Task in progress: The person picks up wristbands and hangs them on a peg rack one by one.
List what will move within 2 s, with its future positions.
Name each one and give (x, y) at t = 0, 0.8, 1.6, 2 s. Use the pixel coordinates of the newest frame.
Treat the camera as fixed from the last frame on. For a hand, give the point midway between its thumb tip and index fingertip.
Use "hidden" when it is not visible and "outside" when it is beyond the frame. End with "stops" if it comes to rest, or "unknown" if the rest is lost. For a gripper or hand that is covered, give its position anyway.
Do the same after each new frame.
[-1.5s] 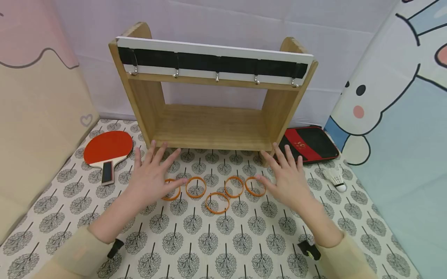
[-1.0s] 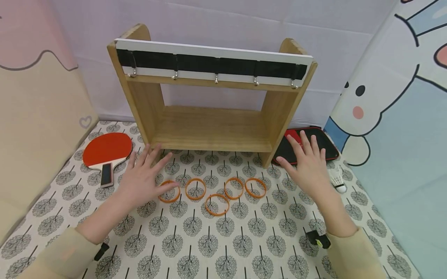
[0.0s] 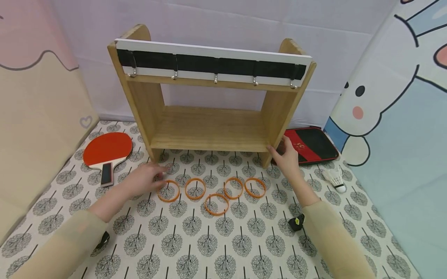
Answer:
orange wristband: (168, 191) (166, 186) (153, 144) (143, 107)
left hand: (167, 178) (164, 175) (144, 130) (125, 94)

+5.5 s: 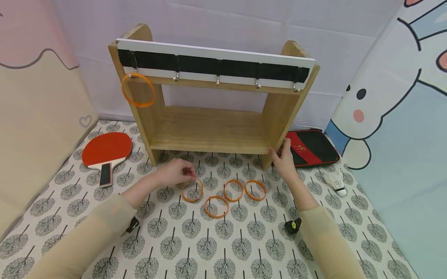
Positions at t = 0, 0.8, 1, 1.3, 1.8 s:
orange wristband: (192, 190) (196, 164) (195, 151) (192, 128) (177, 88)
left hand: (193, 180) (190, 154) (186, 141) (176, 119) (159, 90)

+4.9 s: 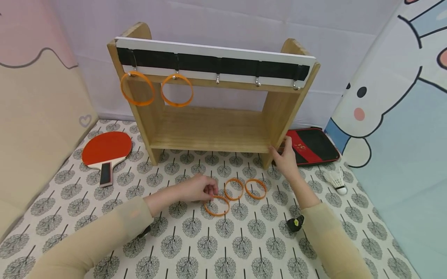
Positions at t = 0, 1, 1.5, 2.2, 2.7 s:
orange wristband: (217, 205) (214, 196) (218, 175) (219, 123) (214, 90)
left hand: (213, 199) (211, 186) (210, 165) (201, 116) (197, 94)

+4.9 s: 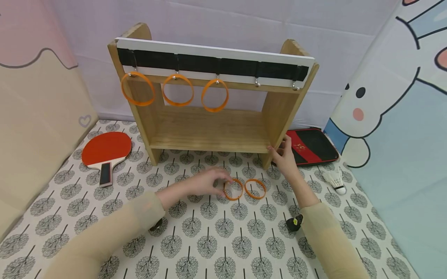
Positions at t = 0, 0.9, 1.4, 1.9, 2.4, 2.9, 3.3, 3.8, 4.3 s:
orange wristband: (233, 189) (233, 189) (238, 186) (237, 173) (242, 153) (252, 123) (254, 98) (251, 94) (253, 97)
left hand: (228, 190) (225, 195) (230, 187) (232, 172) (233, 150) (239, 126) (241, 104) (241, 102) (239, 112)

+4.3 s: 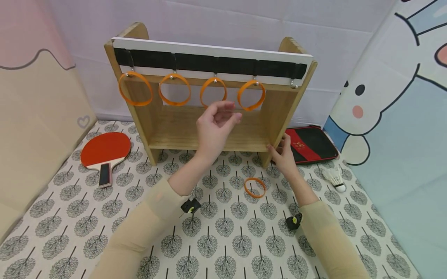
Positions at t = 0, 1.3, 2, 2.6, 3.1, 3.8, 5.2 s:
orange wristband: (255, 188) (255, 188) (252, 188) (249, 188) (246, 183) (256, 163) (289, 94)
left hand: (237, 111) (244, 185) (241, 192) (239, 191) (242, 181) (251, 156) (277, 102)

